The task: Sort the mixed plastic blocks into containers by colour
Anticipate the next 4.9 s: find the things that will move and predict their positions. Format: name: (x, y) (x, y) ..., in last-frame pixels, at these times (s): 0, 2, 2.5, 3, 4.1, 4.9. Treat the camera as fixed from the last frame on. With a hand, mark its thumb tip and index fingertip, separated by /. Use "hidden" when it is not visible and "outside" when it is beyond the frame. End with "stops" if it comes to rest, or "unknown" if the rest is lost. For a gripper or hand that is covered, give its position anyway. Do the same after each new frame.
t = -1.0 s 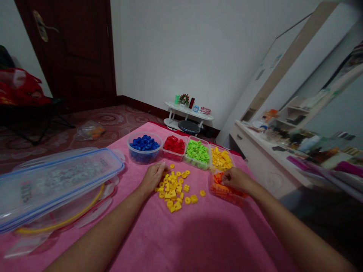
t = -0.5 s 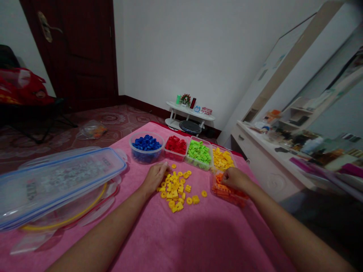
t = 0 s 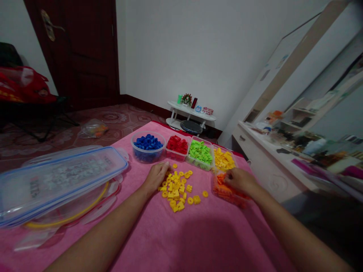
left hand: (169, 162)/(174, 172) (170, 163)/(172, 171) (170, 163)/(172, 171) (169, 162)/(172, 170) (169, 162)/(174, 171) (165, 159)/(171, 161)

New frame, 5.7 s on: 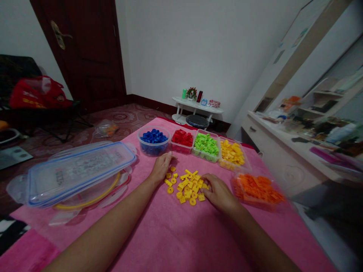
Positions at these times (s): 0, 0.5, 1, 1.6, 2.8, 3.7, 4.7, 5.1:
handful of yellow blocks: (204, 186) (205, 184) (232, 151) hidden hidden hidden hidden hidden
handful of yellow blocks: hidden hidden hidden (213, 184) (200, 181) (201, 169) (224, 151) hidden
right hand: (205, 188)/(201, 180) (206, 186)/(202, 180) (227, 153)/(228, 148) (216, 184)/(212, 183) (198, 189)/(193, 179) (199, 164)/(201, 158) (223, 156)/(226, 149) (214, 190)/(213, 190)

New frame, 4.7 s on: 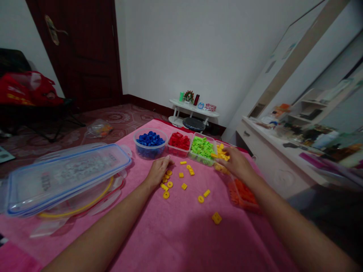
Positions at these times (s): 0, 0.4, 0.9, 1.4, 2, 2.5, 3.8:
handful of yellow blocks: (206, 194) (211, 190) (218, 203) (197, 191) (197, 173) (194, 162) (204, 165)
right hand: (219, 160)/(222, 153) (210, 195)/(210, 195) (220, 204)/(219, 204) (197, 190)/(198, 184) (197, 176)/(196, 173) (194, 165)/(195, 159) (203, 165)/(200, 165)

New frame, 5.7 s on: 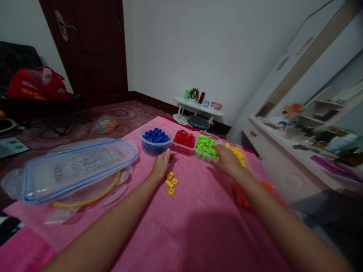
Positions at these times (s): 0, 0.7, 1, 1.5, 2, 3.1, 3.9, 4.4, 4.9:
handful of yellow blocks: (171, 182) (194, 181) (195, 181) (194, 184) (187, 185) (212, 185) (213, 182) (230, 167) hidden
left hand: (169, 149)/(177, 154) (165, 148)/(176, 154) (168, 149)/(177, 155) (168, 150)/(178, 157) (174, 153)/(180, 159) (214, 169)/(214, 174) (169, 146)/(171, 142) (191, 172)/(196, 172) (190, 171)/(195, 171)
right hand: (208, 160)/(208, 150) (198, 170)/(194, 169) (201, 178)/(194, 173) (196, 180)/(189, 180) (189, 188)/(185, 189) unknown

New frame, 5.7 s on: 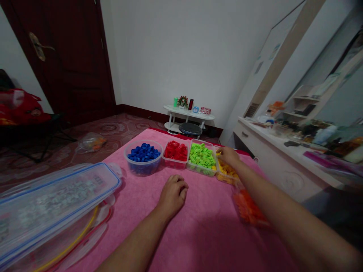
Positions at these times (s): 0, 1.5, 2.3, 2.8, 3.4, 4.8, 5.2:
clear tub of orange blocks: (250, 208) (250, 208) (250, 208) (250, 208) (250, 208) (250, 208) (258, 209)
yellow ring block: hidden hidden (239, 171) (211, 175) (191, 189) (216, 178) hidden
left hand: (184, 189)/(190, 189) (185, 188)/(189, 189) (184, 188)/(189, 189) (186, 186)/(189, 188) (191, 184)/(192, 191) (178, 173)/(182, 176) (179, 173)/(183, 178)
right hand: (219, 157)/(217, 153) (236, 164)/(235, 162) (238, 176)/(240, 176) (209, 178)/(214, 178) (192, 193)/(194, 182) (215, 180)/(213, 176) (257, 186)/(255, 183)

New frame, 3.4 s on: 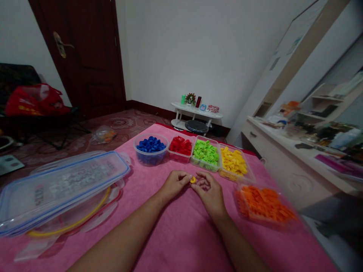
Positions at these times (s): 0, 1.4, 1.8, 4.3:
clear tub of orange blocks: (264, 206) (264, 206) (258, 203) (242, 193)
yellow ring block: (193, 181) (218, 173) hidden hidden
left hand: (193, 176)/(194, 183) (181, 164)/(185, 169) (183, 165)/(186, 170) (183, 168)/(186, 172)
right hand: (193, 183)/(196, 174) (216, 174)/(215, 170) (259, 182)/(257, 180) (271, 206)/(269, 189)

